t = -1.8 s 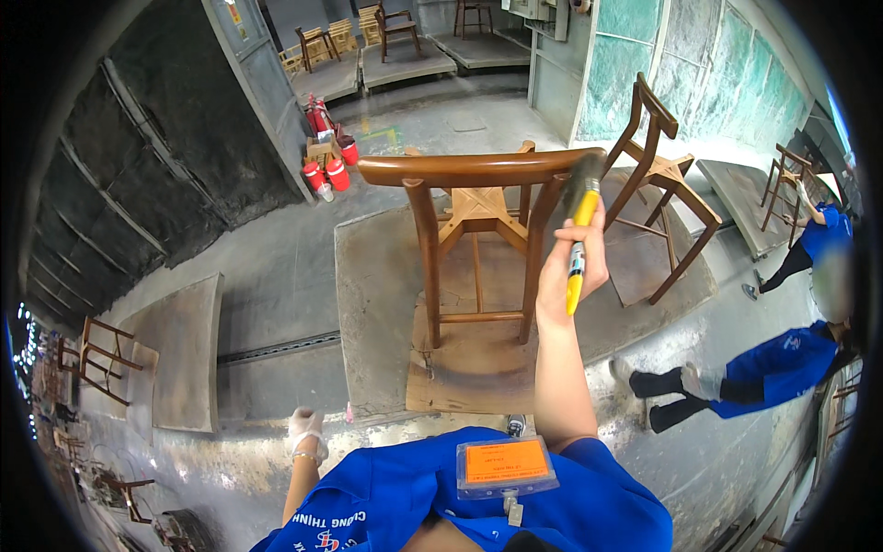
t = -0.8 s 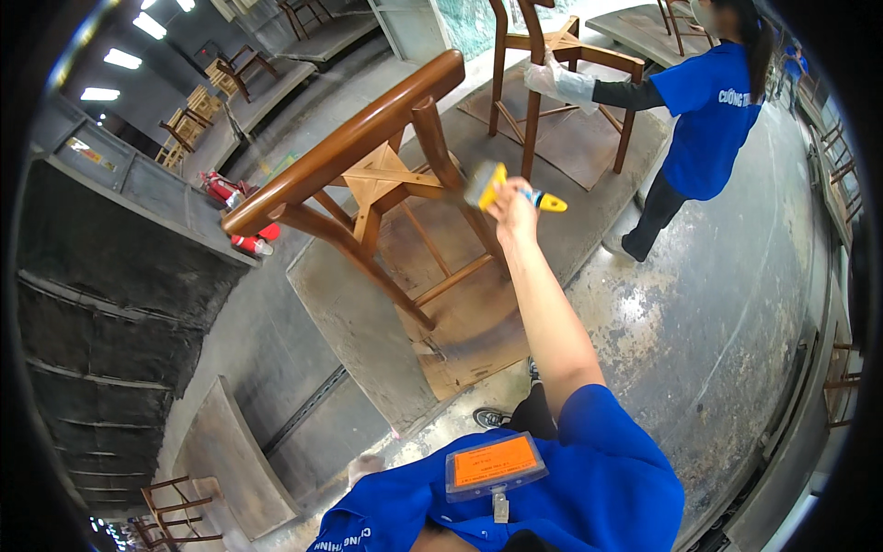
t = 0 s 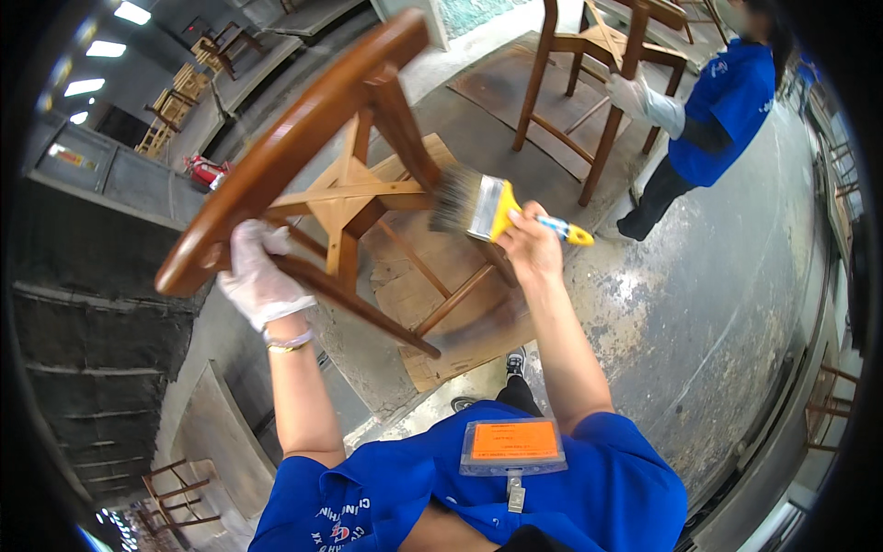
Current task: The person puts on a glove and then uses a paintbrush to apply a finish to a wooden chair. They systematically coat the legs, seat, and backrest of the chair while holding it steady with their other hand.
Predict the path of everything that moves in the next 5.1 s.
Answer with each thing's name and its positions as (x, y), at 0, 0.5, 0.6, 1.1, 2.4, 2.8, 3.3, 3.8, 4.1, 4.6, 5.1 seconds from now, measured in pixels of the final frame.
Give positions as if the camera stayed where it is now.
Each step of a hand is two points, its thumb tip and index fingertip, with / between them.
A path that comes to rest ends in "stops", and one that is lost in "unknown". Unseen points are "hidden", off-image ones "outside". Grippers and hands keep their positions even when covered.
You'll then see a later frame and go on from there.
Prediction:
brown wooden chair frame: (348, 204) (323, 175) (317, 173) (308, 174) (332, 160) (327, 141) (347, 148) (349, 139) (349, 139) (352, 142) (347, 174)
yellow-handled paintbrush: (505, 211) (534, 235) (497, 216) (456, 249) (456, 346) (472, 339) (440, 220) (412, 208) (463, 242) (562, 234) (607, 273)
left hand: (245, 224)/(257, 228) (174, 153)/(185, 166) (173, 146)/(183, 161) (182, 132)/(181, 144) (246, 136)/(248, 145) (248, 122)/(248, 133) (295, 147)/(303, 162) (307, 143)/(305, 158) (302, 142)/(305, 154) (309, 147)/(305, 154) (259, 205)/(251, 204)
right hand: (512, 220)/(526, 223) (524, 235)/(525, 234) (502, 223)/(505, 224) (465, 269)/(463, 273) (467, 352)/(459, 355) (484, 355)/(480, 352) (448, 219)/(443, 223) (411, 217)/(406, 216) (472, 240)/(470, 242) (566, 247)/(576, 245) (606, 274)/(614, 271)

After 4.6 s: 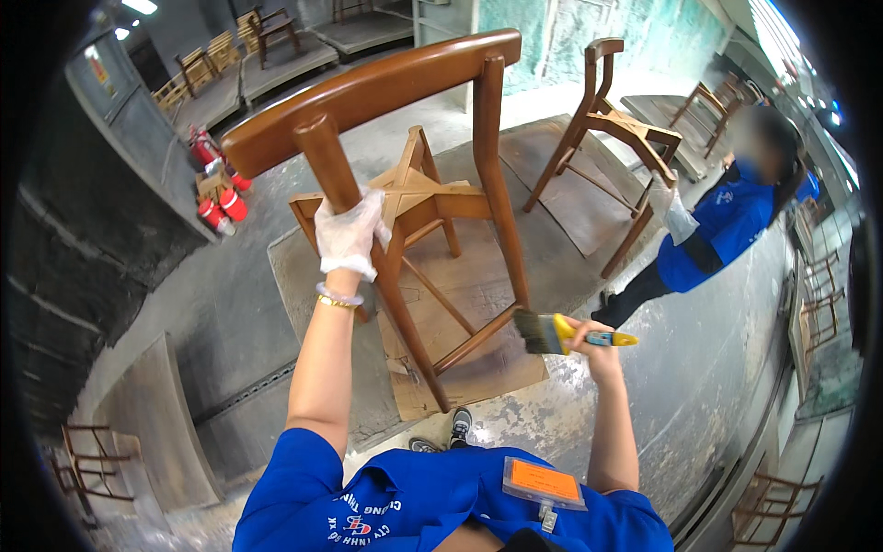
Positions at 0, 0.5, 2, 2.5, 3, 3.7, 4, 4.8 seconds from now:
brown wooden chair frame: (414, 200) (383, 222) (435, 214) (381, 228) (342, 258) (348, 209) (352, 205) (361, 208)
yellow-handled paintbrush: (566, 334) (585, 369) (607, 258) (393, 265) (376, 284) (540, 263) (503, 194) (502, 231)
left hand: (378, 192)/(371, 196) (286, 221)/(277, 216) (346, 209)/(336, 213) (285, 239)/(288, 249) (252, 268)/(258, 272) (240, 217)/(239, 236) (235, 220)/(237, 235) (250, 216)/(251, 228)
right hand: (565, 346)/(576, 346) (583, 370)/(592, 369) (607, 270)/(613, 275) (407, 283)/(409, 282) (387, 295)/(387, 303) (537, 256)/(537, 257) (505, 202)/(511, 210) (505, 239)/(519, 239)

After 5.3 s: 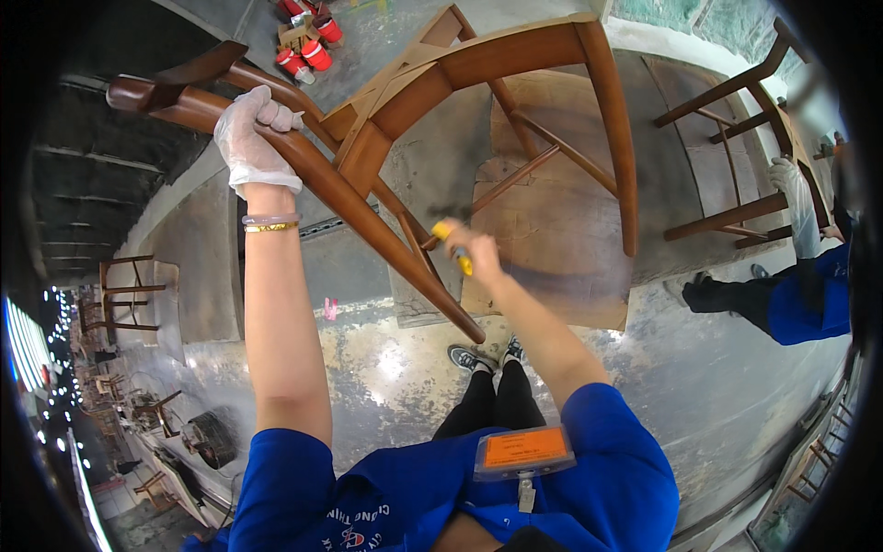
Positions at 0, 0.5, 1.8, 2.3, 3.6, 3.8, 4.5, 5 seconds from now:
brown wooden chair frame: (414, 99) (418, 106) (476, 108) (586, 99) (557, 81) (571, 99) (649, 122) (663, 83)
yellow-handled paintbrush: (448, 239) (489, 201) (627, 364) (690, 336) (651, 394) (655, 389) (744, 222) (717, 203)
left hand: (258, 91)/(260, 111) (267, 88)/(268, 109) (265, 51)/(256, 87) outside (429, 62)/(418, 60) (437, 92)/(425, 88) (538, 141)/(520, 150) (561, 53)/(526, 46)
right hand: (457, 256)/(454, 252) (501, 207)/(516, 206) (631, 361)/(637, 361) (688, 337)/(695, 333) (654, 392)/(663, 393) (657, 388)/(667, 389) (744, 232)/(748, 244) (709, 208)/(713, 219)

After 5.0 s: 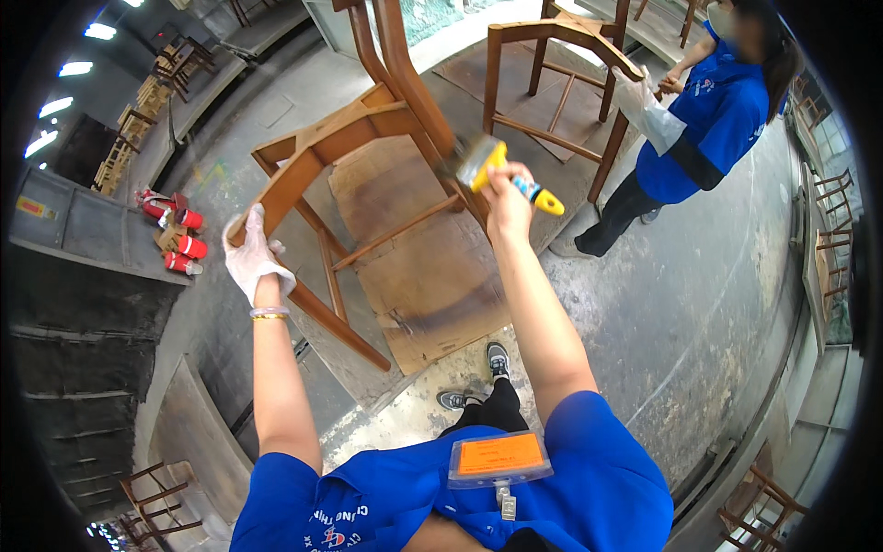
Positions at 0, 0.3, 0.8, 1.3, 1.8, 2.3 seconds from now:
brown wooden chair frame: (348, 141) (346, 121) (343, 110) (346, 109) stops
yellow-handled paintbrush: (494, 168) (528, 254) (518, 204) (397, 108) (343, 138) (462, 172)
left hand: (255, 207)/(243, 215) (252, 183)/(231, 184) (248, 159)/(244, 159) (265, 158)/(260, 157) (249, 168)/(272, 165) (266, 159)/(267, 159)
right hand: (490, 179)/(501, 184) (527, 249)/(534, 250) (516, 204)/(526, 204) (394, 127)/(394, 128) (346, 148)/(353, 151) (451, 180)/(450, 174)

